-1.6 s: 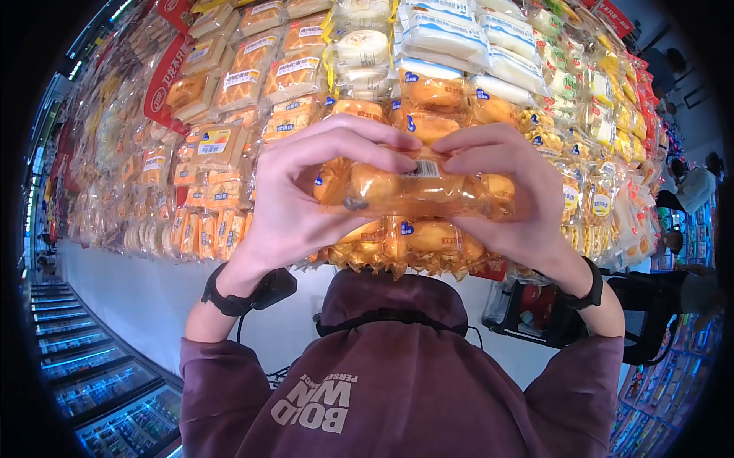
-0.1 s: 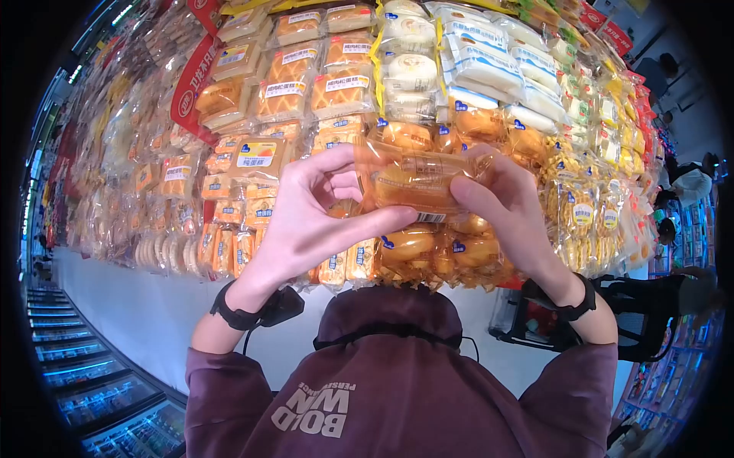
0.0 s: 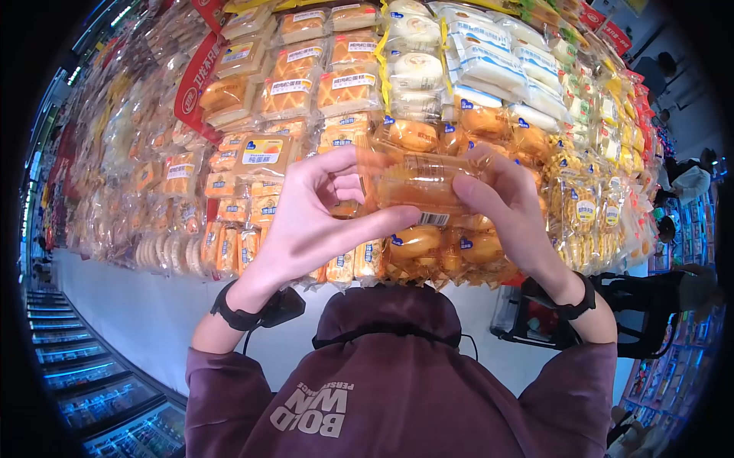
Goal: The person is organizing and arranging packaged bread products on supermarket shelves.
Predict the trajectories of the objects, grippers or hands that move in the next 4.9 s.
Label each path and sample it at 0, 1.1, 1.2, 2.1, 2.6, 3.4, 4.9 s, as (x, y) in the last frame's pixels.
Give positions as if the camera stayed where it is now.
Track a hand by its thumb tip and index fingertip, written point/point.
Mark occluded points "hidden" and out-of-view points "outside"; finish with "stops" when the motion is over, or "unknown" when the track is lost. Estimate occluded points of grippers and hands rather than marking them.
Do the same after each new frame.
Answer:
golden bread roll in clear orange wrapper: (424, 183) (550, 201) (539, 221) (531, 237) stops
left hand: (410, 220)/(399, 168) (509, 255)/(520, 229) (517, 276)/(526, 255) (525, 264)/(527, 253) (502, 244)/(502, 221) (476, 181)/(478, 155) (398, 241)/(396, 216)
right hand: (449, 185)/(447, 178) (563, 221)/(570, 181) (558, 241)/(561, 204) (549, 246)/(553, 230) (504, 167)/(499, 155) (498, 177)/(494, 149) (416, 149)/(405, 118)

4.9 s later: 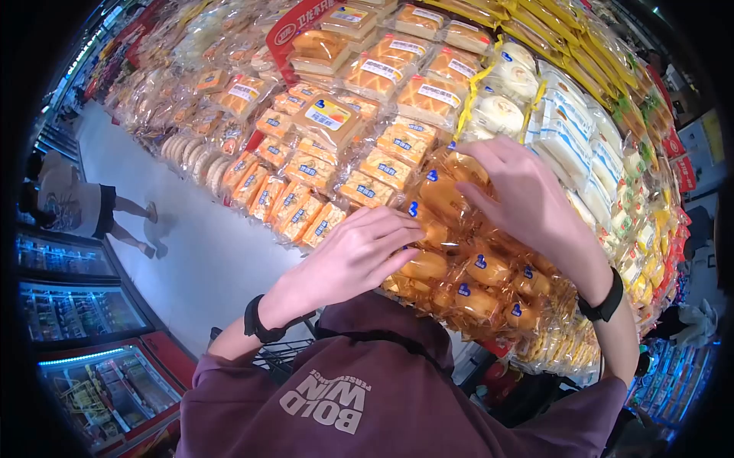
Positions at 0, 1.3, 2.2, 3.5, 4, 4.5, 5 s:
square sponge cake in clear wrapper: (328, 119) (388, 185) (398, 197) (484, 258) (469, 268) (414, 218) (393, 191)
left hand: (410, 257)/(420, 234) (344, 205)/(350, 153) (342, 212)/(352, 150) (455, 236)/(468, 186) (451, 289)/(471, 244) (398, 219)/(406, 186) (365, 203)/(386, 168)
right hand: (468, 186)/(473, 154) (378, 225)/(413, 158) (386, 234)/(412, 188) (490, 289)/(515, 251) (469, 298)/(487, 258) (420, 235)/(439, 199) (392, 204)/(409, 179)

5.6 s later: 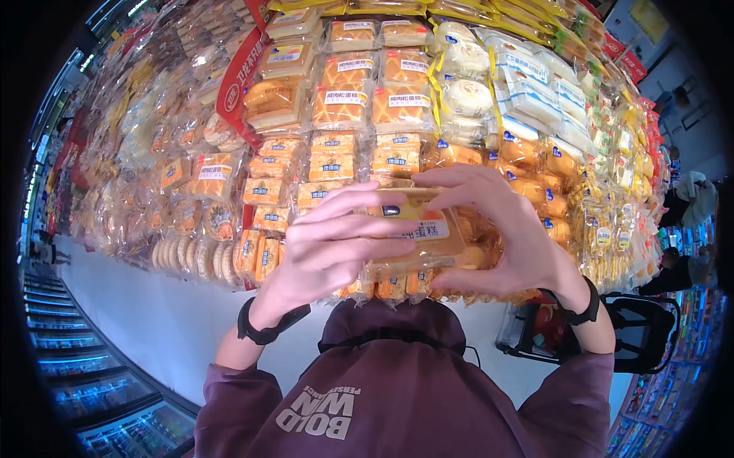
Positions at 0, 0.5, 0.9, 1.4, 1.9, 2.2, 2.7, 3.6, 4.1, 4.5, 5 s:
square sponge cake in clear wrapper: (415, 227) (398, 213) (373, 122) (276, 38) (280, 44) stops
golden bread roll in clear orange wrapper: (273, 95) (273, 95) (273, 95) (273, 95) (273, 95) (268, 93) (327, 221) (425, 218) (426, 222) (429, 210) (447, 206)
left hand: (365, 254)/(407, 243) (345, 247)/(379, 228) (317, 236)/(324, 210) (298, 253)/(305, 229) (277, 248)/(283, 228) (268, 237)/(267, 217) (315, 238)/(305, 195) (422, 256)/(413, 194) (409, 244)/(414, 202) (399, 230)/(413, 208) (425, 247)/(406, 148)
right hand: (436, 279)/(433, 208) (412, 243)/(389, 180) (388, 144)/(368, 94) (276, 55)/(274, 29) (247, 94)/(256, 62) (265, 109)/(262, 78) (320, 240)/(324, 193) (440, 250)/(453, 196) (446, 253)/(460, 209) (454, 246)/(477, 188) (460, 232)/(491, 169)

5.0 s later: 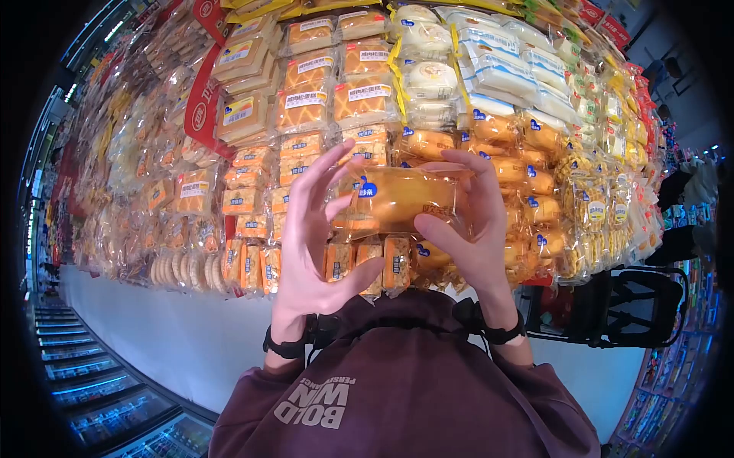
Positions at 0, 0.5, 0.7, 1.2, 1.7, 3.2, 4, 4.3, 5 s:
golden bread roll in clear orange wrapper: (401, 198) (397, 210) (396, 212) (395, 217) (404, 214) (397, 246) (515, 226) (556, 164) (549, 166)
left hand: (379, 244)/(341, 146) (387, 239)/(361, 181) (392, 247)/(365, 185) (381, 245)/(363, 188) (372, 244)/(368, 190) (384, 264)/(380, 216) (430, 250)/(435, 218) (441, 245)/(448, 231) (441, 258)/(439, 229)
right hand: (413, 225)/(444, 153) (406, 242)/(428, 171) (409, 239)/(431, 172) (404, 241)/(432, 189) (387, 240)/(424, 194) (410, 257)/(432, 205) (519, 246)/(531, 205) (560, 182)/(569, 150) (535, 195)/(530, 159)

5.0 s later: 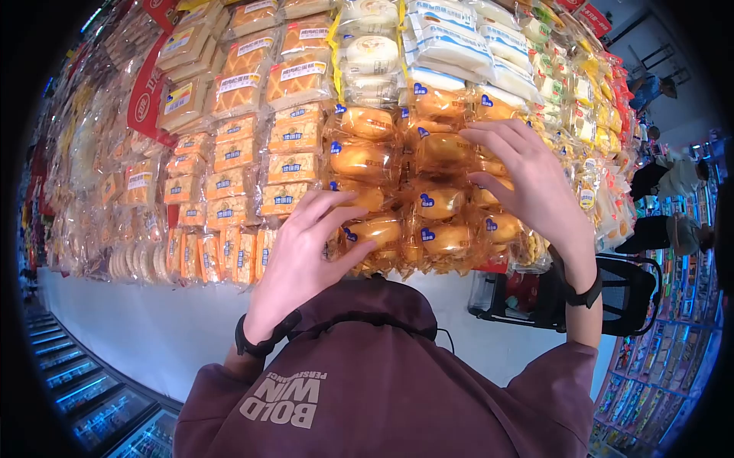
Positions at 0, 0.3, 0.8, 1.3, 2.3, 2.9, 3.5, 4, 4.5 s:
left hand: (367, 245)/(364, 213) (366, 256)/(371, 221) (359, 263)/(378, 232) (354, 267)/(374, 231) (385, 260)/(366, 198) (382, 260)/(369, 195) (389, 249)/(365, 184) (374, 263)/(364, 211) (361, 261)/(366, 222)
right hand: (478, 174)/(472, 134) (448, 162)/(435, 135) (338, 202)/(331, 177) (359, 201)/(334, 181) (354, 133)/(338, 99) (347, 121)/(344, 100) (341, 123)/(339, 114) (347, 166)/(332, 149) (407, 176)/(393, 151)

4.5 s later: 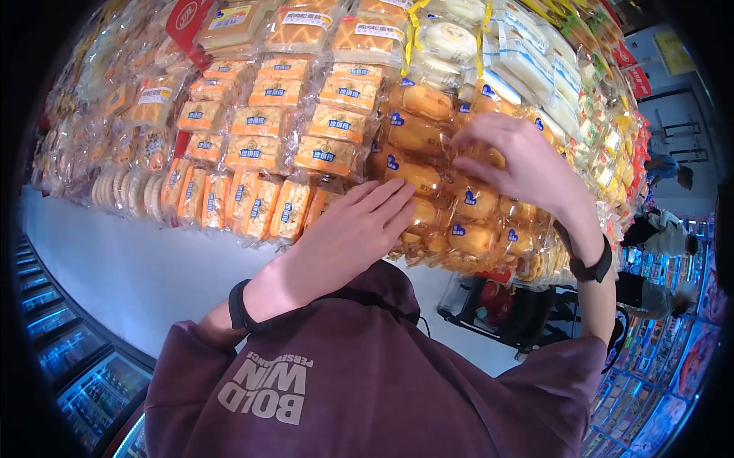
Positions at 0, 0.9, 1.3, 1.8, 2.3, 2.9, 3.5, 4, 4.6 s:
left hand: (393, 241)/(411, 203) (426, 239)/(444, 199) (461, 256)/(475, 204) (451, 267)/(480, 208) (459, 267)/(481, 211) (412, 258)/(424, 205) (410, 250)/(420, 203) (317, 255)/(297, 205) (201, 231)/(189, 192)
right hand: (466, 169)/(461, 141) (482, 212)/(476, 180) (501, 166)/(495, 147) (485, 257)/(488, 241) (476, 254)/(479, 234) (492, 174)/(485, 144) (483, 161)/(481, 140) (495, 182)/(493, 143) (235, 221)/(238, 212)

